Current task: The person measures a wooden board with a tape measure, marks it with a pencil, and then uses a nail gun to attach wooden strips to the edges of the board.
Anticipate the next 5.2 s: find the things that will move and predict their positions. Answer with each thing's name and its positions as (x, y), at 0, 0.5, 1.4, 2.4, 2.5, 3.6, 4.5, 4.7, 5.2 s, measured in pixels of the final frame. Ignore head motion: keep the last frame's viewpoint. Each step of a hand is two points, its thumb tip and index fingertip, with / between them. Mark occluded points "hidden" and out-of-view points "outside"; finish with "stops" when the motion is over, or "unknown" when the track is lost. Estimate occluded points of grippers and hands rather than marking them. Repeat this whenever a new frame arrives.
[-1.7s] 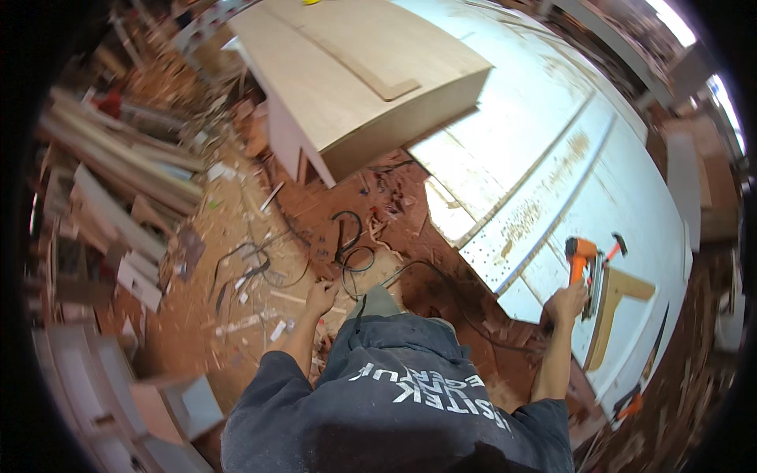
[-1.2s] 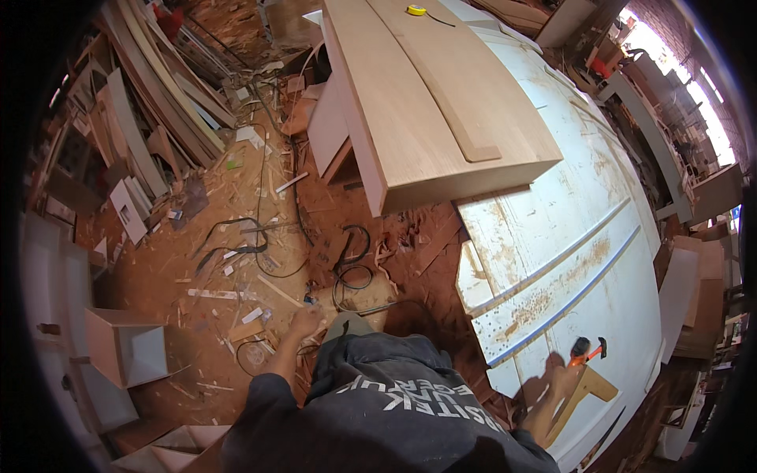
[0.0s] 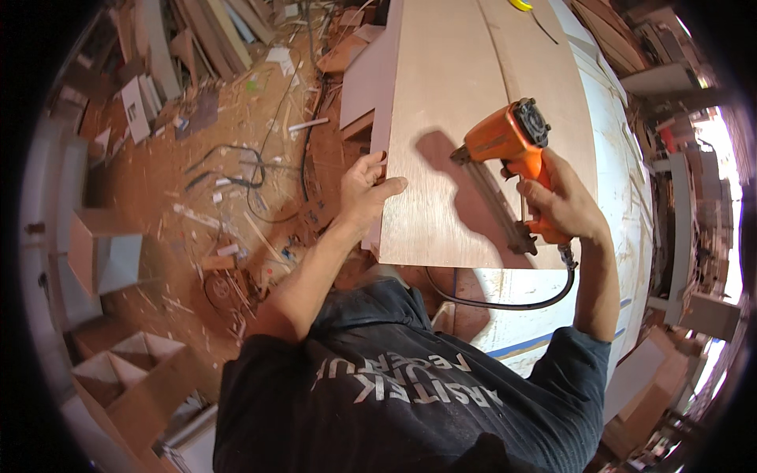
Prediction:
orange pneumatic nail gun: (515, 160) (491, 170) (599, 195) (521, 347) (512, 343) (502, 350) stops
white-faced wooden strip: outside outside outside outside outside outside (517, 390) (504, 260) (408, 132)
left hand: (404, 182)/(386, 155) (410, 203)/(390, 178) (424, 253)/(419, 196) (383, 251)/(394, 239) (378, 237)/(388, 230) (350, 174)/(351, 171) (380, 200)/(379, 198) (377, 208)/(376, 211) (402, 144)/(381, 154)
right hand: (526, 186)/(516, 158) (513, 198)/(497, 174) (583, 237)/(582, 212) (531, 344)/(529, 342) (524, 337)/(521, 334) (471, 455)/(472, 461) (490, 421)/(501, 419) (461, 355)/(478, 347) (381, 246)/(408, 229)

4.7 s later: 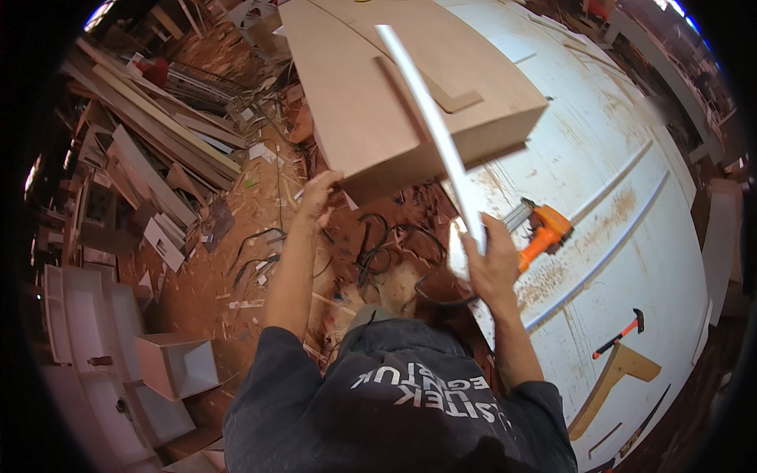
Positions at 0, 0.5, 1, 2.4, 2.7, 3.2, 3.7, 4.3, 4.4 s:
white-faced wooden strip: (438, 132) (302, 100) (300, 98) (316, 120) (318, 121) (314, 115) (316, 115) (302, 89) (295, 76)
dark green pencil: hidden hidden hidden hidden hidden (313, 62) (394, 154) (344, 174) (341, 151)
left hand: (336, 170)/(340, 175) (324, 119)/(314, 132) (321, 122)/(323, 117) (321, 121)/(312, 122) (322, 126)/(313, 124) (321, 124)/(312, 122) (325, 122)/(317, 121) (318, 123)/(318, 126) (304, 125)/(307, 130)
right hand: (469, 235)/(479, 219) (341, 182)/(349, 157) (340, 185)/(345, 157) (304, 143)/(276, 77) (411, 91)/(416, 78) (308, 65)/(309, 69) (365, 182)/(369, 189) (340, 176)/(352, 156) (335, 155)/(347, 139)

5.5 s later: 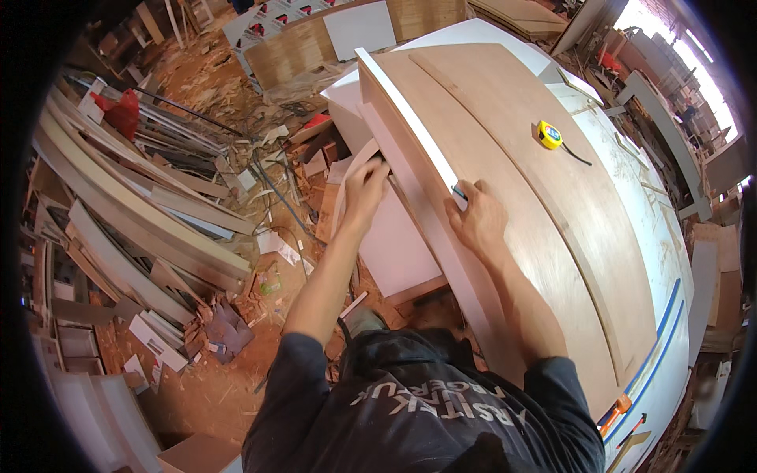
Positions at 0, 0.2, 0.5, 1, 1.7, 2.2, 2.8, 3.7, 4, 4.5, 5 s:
white-faced wooden strip: (413, 121) (398, 118) (413, 125) (408, 128) (414, 137) (414, 132) (402, 160) (466, 268) (464, 274) stops
dark green pencil: (459, 194) (454, 198) (470, 215) (469, 220) (410, 100) (378, 48) (515, 240) (526, 384) (526, 394) (525, 409) (529, 410)
left hand: (385, 168)/(385, 168) (391, 106)/(378, 101) (406, 110)/(388, 99) (404, 111)/(384, 106) (404, 114)/(387, 104) (410, 120)/(379, 112) (393, 109)/(367, 102) (469, 248)/(450, 222) (466, 250)/(448, 229) (467, 255)/(449, 232) (468, 259)/(450, 234)
right hand: (452, 202)/(461, 194) (447, 203)/(456, 195) (456, 211)/(465, 197) (458, 216)/(465, 195) (475, 165)/(479, 152) (371, 41)/(378, 51) (507, 235)/(506, 239) (522, 389)/(540, 364) (522, 394)/(540, 366) stops

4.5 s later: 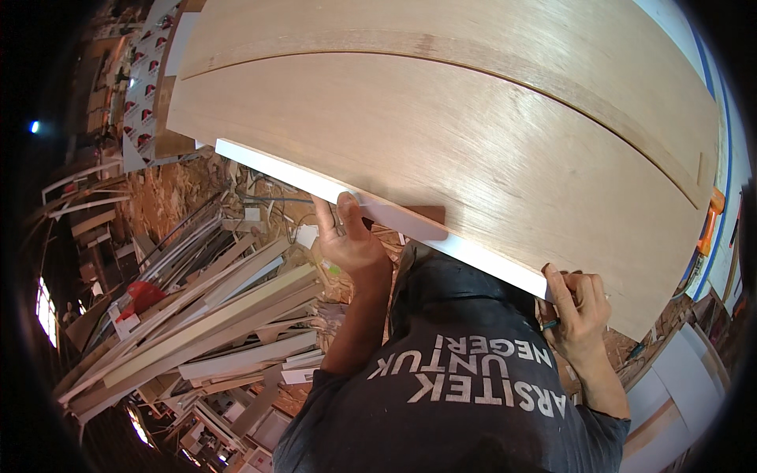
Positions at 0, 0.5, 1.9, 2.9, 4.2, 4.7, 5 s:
orange pneumatic nail gun: (710, 221) (710, 221) (710, 221) (710, 221) (741, 257) (660, 262) (648, 265)
white-faced wooden strip: (378, 210) (377, 203) (422, 195) (497, 65) stops
dark green pencil: (550, 324) (555, 324) (700, 312) (478, 277) (583, 289) (578, 324) (584, 322)
left hand: (345, 198)/(322, 182) (352, 198)/(327, 181) (433, 221)/(433, 193) (502, 274)/(506, 258) (622, 286)/(581, 272) (613, 307)/(578, 300) (615, 304)/(590, 302)
right hand: (550, 301)/(552, 265) (550, 298)/(550, 265) (696, 310)/(697, 294) (714, 294)/(714, 285) (744, 261)/(742, 240) (689, 301)/(679, 292) (680, 297)/(667, 294)

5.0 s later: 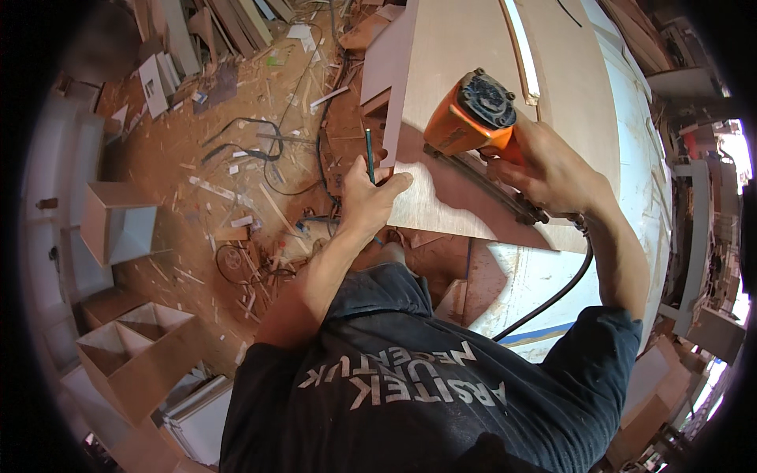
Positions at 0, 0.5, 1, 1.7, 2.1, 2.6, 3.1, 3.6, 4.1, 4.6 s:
orange pneumatic nail gun: (483, 135) (487, 134) (500, 89) (483, 43) (489, 50) (486, 8) outside outside (507, 1) (475, 26)
dark green pencil: (370, 156) (374, 155) (377, 157) (373, 160) (375, 161) (385, 96) (385, 100) (387, 99) (360, 102) (220, 112)
left hand: (407, 176)/(390, 158) (411, 177)/(395, 161) (412, 179)/(392, 161) (411, 180)/(388, 161) (412, 180)/(389, 162) (421, 114)/(398, 100) (421, 116)/(397, 102) (422, 117)/(398, 102) (380, 109)/(370, 106) (238, 108)/(241, 116)
right hand: (498, 167)/(493, 130) (501, 167)/(491, 132) (503, 104)/(500, 81) (484, 52)/(486, 36) (487, 56)/(488, 39) (478, 7)/outside outside outside (496, 0)/outside (464, 21)/(486, 23)

